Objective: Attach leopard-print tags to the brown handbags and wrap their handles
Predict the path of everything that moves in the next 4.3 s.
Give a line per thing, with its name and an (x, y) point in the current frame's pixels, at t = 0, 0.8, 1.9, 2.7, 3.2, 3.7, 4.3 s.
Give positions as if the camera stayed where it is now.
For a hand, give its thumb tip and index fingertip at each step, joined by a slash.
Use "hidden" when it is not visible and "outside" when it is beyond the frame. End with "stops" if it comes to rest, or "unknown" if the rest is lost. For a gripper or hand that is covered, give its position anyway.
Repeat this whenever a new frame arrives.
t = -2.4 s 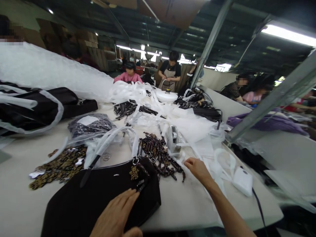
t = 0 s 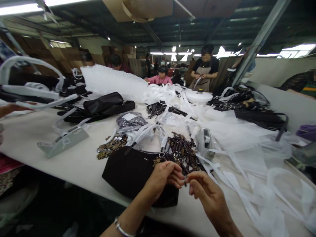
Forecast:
leopard-print tag charm: (157, 161) hidden (156, 171) (156, 171) (156, 169) (154, 164) (156, 166)
thin plastic loop fastener: (185, 180) (164, 159) (159, 161) (159, 161) (157, 158) (155, 154) (155, 156)
left hand: (177, 163)/(182, 172) (166, 157)/(159, 161) (157, 165)/(157, 161) (157, 165)/(157, 161) (155, 157)/(157, 161) (152, 151)/(153, 153) (155, 158)/(157, 157)
right hand: (192, 180)/(189, 178) (167, 153)/(168, 156) (163, 159)/(162, 163) (163, 159)/(163, 163) (161, 158)/(161, 162) (157, 153)/(155, 154) (158, 156)/(157, 158)

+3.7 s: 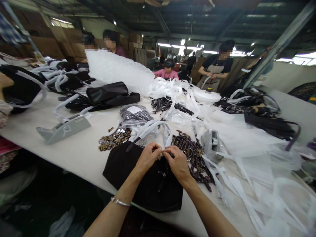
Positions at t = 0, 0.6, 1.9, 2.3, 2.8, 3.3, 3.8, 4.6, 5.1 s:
thin plastic loop fastener: (162, 152) (162, 154) (162, 156) (162, 157) (165, 150) (168, 151) (167, 152) (171, 150) (168, 146)
left hand: (160, 149)/(161, 152) (161, 156)/(163, 155) (161, 156)/(161, 159) (162, 157)/(160, 158) (159, 143)/(160, 145) (164, 152)/(166, 155) (163, 153)/(166, 155) (170, 151)/(170, 152) (173, 152)/(169, 154)
right hand: (165, 152)/(163, 152) (166, 155)/(164, 156) (165, 158)/(164, 163) (162, 159)/(162, 163) (174, 149)/(173, 147) (172, 153)/(170, 154) (171, 154)/(168, 154) (174, 149)/(173, 151) (171, 143)/(169, 145)

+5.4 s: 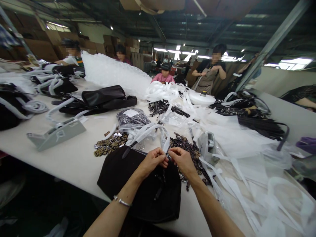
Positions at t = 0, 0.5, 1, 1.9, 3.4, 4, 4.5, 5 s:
leopard-print tag charm: (163, 169) (163, 170) (162, 171) (162, 171) (157, 163) (160, 172) (164, 173) (162, 174)
left hand: (168, 156)/(164, 158) (167, 155)/(163, 158) (165, 156)/(165, 159) (163, 158)/(165, 161) (135, 160)/(135, 152) (159, 168)/(160, 165) (159, 177)/(168, 169) (160, 178)/(161, 174)
right hand: (168, 151)/(169, 150) (169, 151)/(169, 152) (167, 156)/(168, 155) (165, 157)/(165, 158) (176, 181)/(176, 172) (168, 193)/(164, 190) (168, 166)/(164, 169) (164, 171)/(163, 170)

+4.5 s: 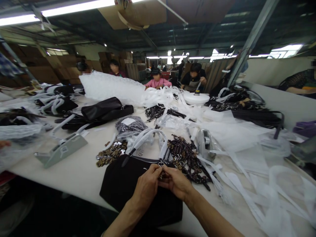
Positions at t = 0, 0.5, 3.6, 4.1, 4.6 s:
leopard-print tag charm: (161, 174) (158, 175) (151, 174) (153, 163) (150, 174)
white foam wrapping sheet: hidden hidden (196, 191) (149, 182) (146, 195)
left hand: (156, 179)/(165, 170) (156, 179)/(158, 176) (156, 165)/(155, 171) (160, 161)/(157, 164) (157, 168)/(156, 164)
right hand: (163, 166)/(160, 170) (159, 171)/(159, 171) (203, 187)/(195, 183) (154, 178)/(158, 176) (157, 165)/(155, 175)

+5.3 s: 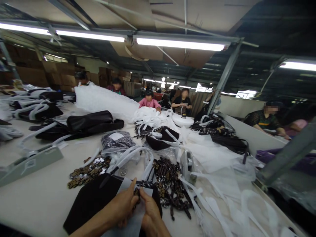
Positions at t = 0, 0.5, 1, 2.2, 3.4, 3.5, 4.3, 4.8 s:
leopard-print tag charm: (133, 198) (133, 199) (133, 198) hidden hidden hidden (124, 224) (120, 231)
white foam wrapping sheet: (129, 212) (127, 211) (133, 214) outside outside outside outside outside
right hand: (138, 185)/(137, 193) (138, 186)/(136, 190) (137, 190)/(136, 193) (137, 194)/(138, 198) (139, 191)/(140, 192) (139, 191)/(140, 192) (146, 206)/(145, 191) (137, 200)/(137, 199)

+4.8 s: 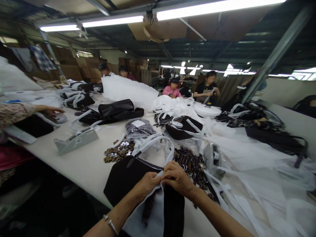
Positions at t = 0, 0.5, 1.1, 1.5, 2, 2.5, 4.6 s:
white foam wrapping sheet: (148, 211) (152, 209) (152, 207) (154, 209) (152, 214) (152, 216) (150, 213)
left hand: (166, 178)/(161, 183) (166, 183)/(166, 184) (164, 185)/(164, 184) (167, 182)/(165, 183) (166, 179)/(165, 182) (165, 187)/(163, 183) (165, 177)/(163, 179)
right hand: (162, 183)/(162, 182) (162, 182)/(161, 175) (161, 181)/(164, 175) (169, 183)/(167, 180) (166, 179)/(165, 178) (164, 181)/(165, 179) (161, 175)/(161, 168)

